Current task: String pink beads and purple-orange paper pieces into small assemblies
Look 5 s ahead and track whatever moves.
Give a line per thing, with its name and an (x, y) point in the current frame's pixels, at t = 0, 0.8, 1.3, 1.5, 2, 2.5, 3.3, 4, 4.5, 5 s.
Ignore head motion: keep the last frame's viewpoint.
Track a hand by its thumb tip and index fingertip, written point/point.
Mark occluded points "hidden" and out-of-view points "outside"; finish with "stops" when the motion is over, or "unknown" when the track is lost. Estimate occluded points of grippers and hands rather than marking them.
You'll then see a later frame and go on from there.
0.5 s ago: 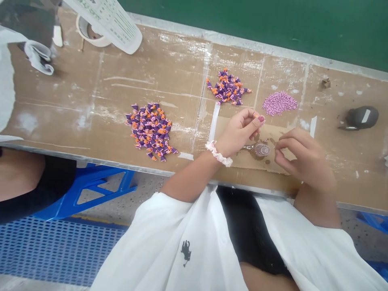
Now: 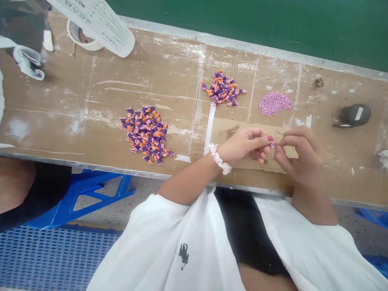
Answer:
purple-orange paper piece: (271, 143) (271, 146) (267, 128) hidden hidden hidden hidden hidden hidden hidden
purple-orange paper piece: hidden hidden hidden hidden hidden hidden (193, 92) (245, 108) (262, 126) (274, 141)
small pink bead: hidden hidden hidden hidden hidden hidden hidden hidden (287, 123) (277, 140)
left hand: (281, 138)/(270, 146) (281, 145)/(269, 148) (272, 123)/(263, 129) (231, 97)/(233, 96) (230, 110)/(236, 103) (159, 119)/(157, 121) (190, 91)/(191, 92) (244, 103)/(243, 110) (265, 124)/(263, 116) (284, 139)/(276, 141)
right hand: (276, 145)/(280, 148) (275, 149)/(278, 153) (275, 138)/(276, 139) (276, 138)/(277, 139) (283, 135)/(283, 140) (282, 140)/(283, 141) (285, 121)/(280, 118) (278, 118)/(275, 118) (287, 122)/(287, 123) (279, 139)/(280, 139)

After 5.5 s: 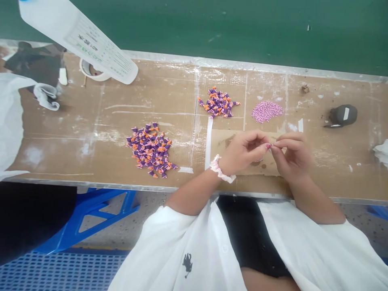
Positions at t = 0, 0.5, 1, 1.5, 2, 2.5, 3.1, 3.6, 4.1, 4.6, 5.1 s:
purple-orange paper piece: (270, 147) (275, 149) (275, 150) (275, 150) (274, 149) (275, 150) (273, 148) (273, 148) (265, 145) (262, 152) (261, 156)
left hand: (274, 146)/(269, 148) (275, 150)/(272, 154) (274, 152)/(273, 155) (273, 153)/(274, 155) (273, 150)/(272, 153) (272, 150)/(273, 153) (272, 147)/(270, 152) (270, 148)/(270, 151) (265, 143)/(262, 147) (261, 151)/(259, 153) (260, 154)/(260, 155)
right hand: (270, 148)/(274, 147) (273, 151)/(278, 152) (274, 152)/(280, 154) (275, 152)/(281, 155) (318, 129)/(306, 139) (325, 129)/(310, 134) (308, 122)/(293, 120) (283, 117)/(318, 96) (293, 142)/(332, 112) (294, 197)/(310, 171) (294, 195)/(310, 168)

